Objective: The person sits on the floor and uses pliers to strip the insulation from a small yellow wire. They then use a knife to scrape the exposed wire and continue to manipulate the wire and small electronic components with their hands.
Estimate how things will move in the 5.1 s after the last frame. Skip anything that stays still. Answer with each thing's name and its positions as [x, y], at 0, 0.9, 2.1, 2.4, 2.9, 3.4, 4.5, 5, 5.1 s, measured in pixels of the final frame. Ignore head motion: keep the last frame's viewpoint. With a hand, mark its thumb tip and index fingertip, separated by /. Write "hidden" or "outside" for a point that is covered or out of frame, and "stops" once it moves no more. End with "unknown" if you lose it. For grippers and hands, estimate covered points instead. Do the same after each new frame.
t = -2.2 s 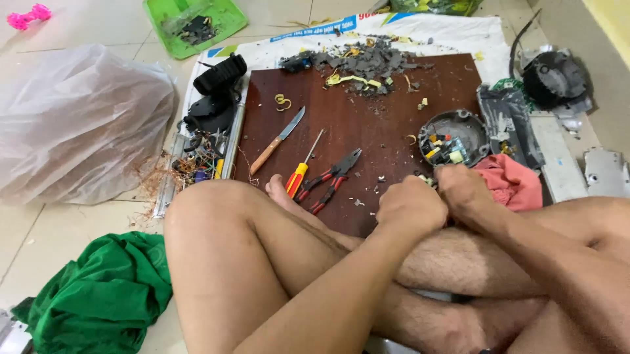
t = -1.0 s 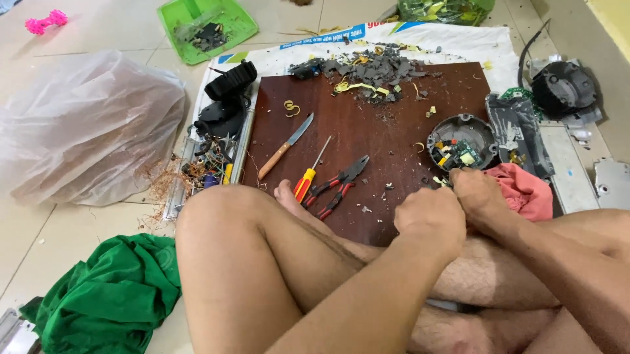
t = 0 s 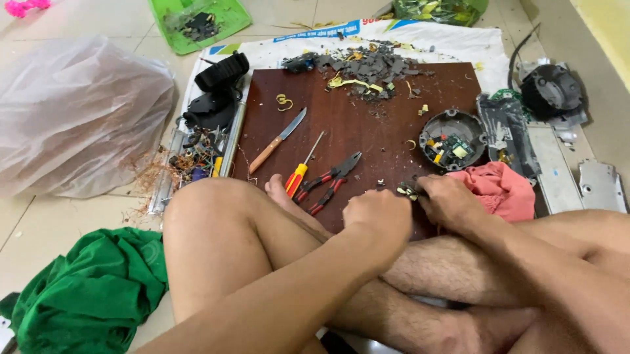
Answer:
blue-handled screwdriver: hidden hidden hidden hidden [419, 199] [397, 165] [378, 176] stops
small green circuit board: [415, 187] hidden [421, 184] [422, 183] [425, 183] [422, 183] [424, 176] stops
small yellow-taped transformer: [406, 192] hidden [412, 188] [413, 186] [415, 182] [415, 179] [396, 196] [410, 197] [412, 196]
left hand: [394, 220]/[395, 223] [412, 196]/[413, 192] [388, 207]/[383, 211] [444, 190]/[436, 195] [390, 224]/[392, 211] [399, 186]/[385, 181] [401, 202]/[398, 190] [403, 196]/[410, 192] [404, 196]/[411, 192]
right hand: [422, 201]/[422, 196] [423, 200]/[423, 195] [423, 196]/[423, 193] [422, 189]/[422, 186] [430, 186]/[427, 182] [426, 191]/[423, 188] [411, 187]/[409, 185] [420, 197]/[411, 200] [420, 195]/[414, 200]

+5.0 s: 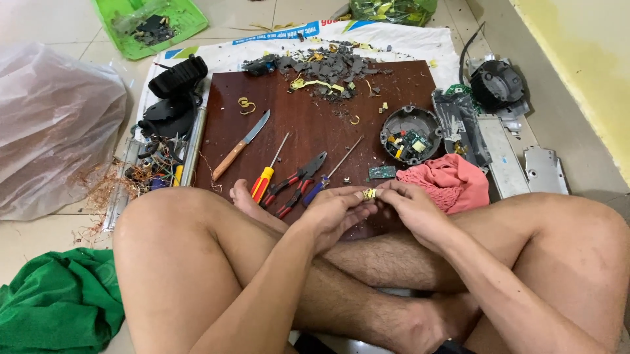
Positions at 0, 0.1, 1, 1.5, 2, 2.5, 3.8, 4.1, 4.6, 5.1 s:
small yellow-taped transformer: [370, 194] [372, 192] [374, 189] [358, 197] [367, 197] [359, 184] [364, 198] [361, 203] [363, 201] [356, 198]
left hand: [363, 193]/[370, 188] [364, 193]/[371, 188] [366, 187]/[371, 189] [358, 192]/[360, 192] [367, 188]/[366, 190] [359, 183]/[354, 177] [357, 199]/[356, 192] [353, 203]/[353, 195] [355, 203]/[354, 196] [362, 203]/[359, 196]
right hand: [378, 193]/[371, 196] [378, 191]/[373, 196] [384, 183]/[384, 188] [361, 186]/[361, 207] [368, 188]/[368, 195] [388, 179]/[383, 177] [369, 192]/[366, 196] [364, 195]/[360, 200] [376, 190]/[370, 186] [360, 192]/[362, 203]

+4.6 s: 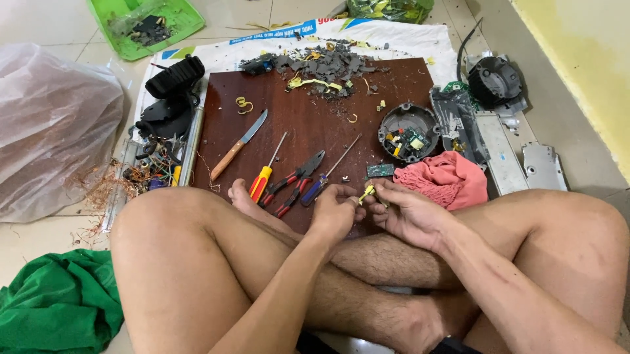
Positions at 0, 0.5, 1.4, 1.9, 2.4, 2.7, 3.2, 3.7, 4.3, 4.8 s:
small yellow-taped transformer: [362, 199] [355, 195] [370, 202] [372, 197] [359, 198] [355, 193] [346, 190] [349, 200] [351, 197] [352, 194]
strip of yellow tape: hidden hidden hidden hidden hidden [362, 190] [356, 196] [361, 204] [402, 191] hidden
left hand: [354, 201]/[354, 194] [361, 200]/[358, 194] [356, 198]/[348, 193] [355, 194]/[346, 192] [359, 202]/[357, 199] [354, 192]/[357, 189] [338, 187]/[343, 191] [351, 187]/[343, 191] [347, 191]/[344, 194] [355, 197]/[350, 189]
right hand: [375, 187]/[369, 183] [360, 189]/[361, 201] [350, 209]/[355, 201] [358, 199]/[355, 194] [366, 197]/[359, 199] [372, 190]/[371, 191] [363, 201]/[362, 204] [367, 205]/[367, 207] [409, 185]/[409, 185] [367, 151]/[373, 165]

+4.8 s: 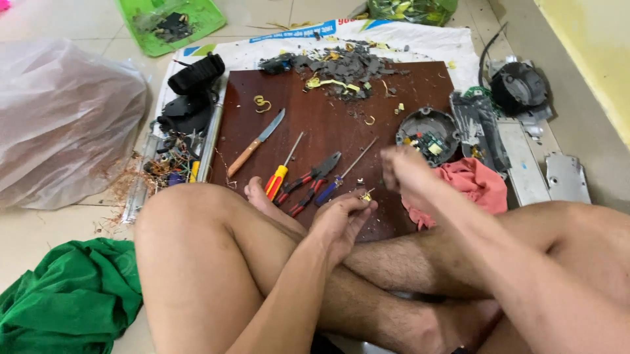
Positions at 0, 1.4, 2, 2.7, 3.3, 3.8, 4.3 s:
red and black pliers: [312, 181] [312, 181] [312, 181] [321, 171] [360, 173] [369, 188] [371, 189]
small yellow-taped transformer: [366, 198] [377, 209] [377, 206] [396, 181] [406, 173] [400, 177] [397, 176]
left hand: [369, 201]/[364, 192] [381, 211]/[376, 202] [378, 213]/[376, 202] [305, 192]/[297, 180] [337, 202]/[344, 176] [350, 214]/[353, 180] [363, 210]/[354, 191]
right hand: [382, 154]/[388, 169] [388, 205]/[382, 199] [385, 207]/[379, 205] [400, 183]/[394, 175] [415, 176]/[410, 170] [409, 182]/[406, 179] [408, 185]/[404, 181]

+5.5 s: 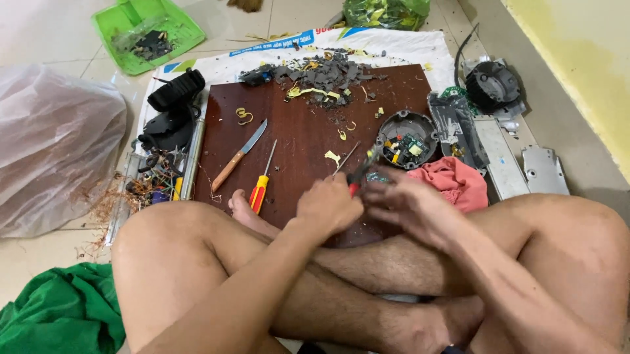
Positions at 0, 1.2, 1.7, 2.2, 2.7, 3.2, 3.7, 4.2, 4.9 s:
red and black pliers: [356, 177] [301, 177] [289, 189] [289, 189] [289, 189] [289, 189] [312, 179] [345, 188] [350, 197]
small yellow-taped transformer: [370, 154] [385, 188] [370, 203] [368, 201] [367, 203] [370, 201] [381, 187] [383, 184] [377, 187]
left hand: [352, 200]/[341, 191] [304, 191]/[290, 180] [366, 207]/[368, 199] [363, 204]/[363, 201] [364, 206]/[362, 201] [330, 196]/[319, 184] [294, 196]/[286, 189] [322, 208]/[322, 193] [338, 215]/[337, 187]
right hand: [379, 195]/[374, 166] [389, 187]/[392, 190] [370, 193]/[373, 203] [373, 195]/[371, 200] [370, 203]/[368, 205] [371, 197]/[370, 197] [386, 185]/[386, 182] [389, 178]/[388, 182] [385, 193]/[379, 189]

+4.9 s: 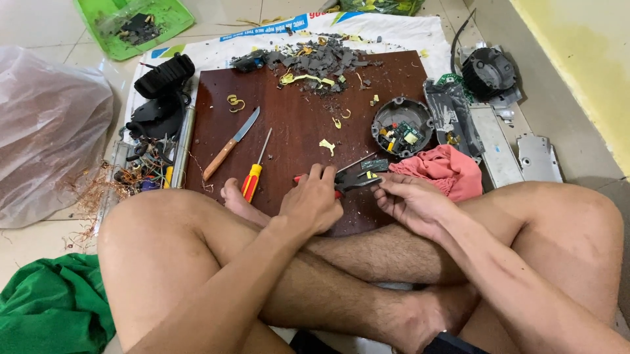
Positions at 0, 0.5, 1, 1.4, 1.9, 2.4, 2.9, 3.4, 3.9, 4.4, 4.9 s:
red and black pliers: [345, 184] [348, 184] [348, 183] [335, 161] [348, 159] [341, 179] [320, 164] [288, 175] stops
small yellow-taped transformer: [372, 176] [373, 176] [372, 176] [346, 127] [355, 124] [364, 164] [370, 176] [359, 186] [357, 190] [353, 194] [357, 189]
left hand: [332, 204]/[332, 176] [334, 206]/[331, 185] [332, 205]/[330, 186] [337, 181]/[335, 173] [353, 185]/[352, 178] [329, 201]/[325, 186] [306, 189]/[301, 172] [356, 190]/[356, 180] [355, 195]/[353, 193] [361, 202]/[357, 185] [346, 179]/[342, 181]
right hand: [380, 182]/[375, 178] [381, 186]/[377, 182] [379, 184]/[376, 181] [324, 232]/[344, 174] [326, 236]/[327, 193] [378, 160]/[366, 160] [376, 182]/[374, 176] [365, 189]/[361, 183] [359, 195]/[356, 186] [359, 196]/[356, 188] [368, 191]/[360, 185]

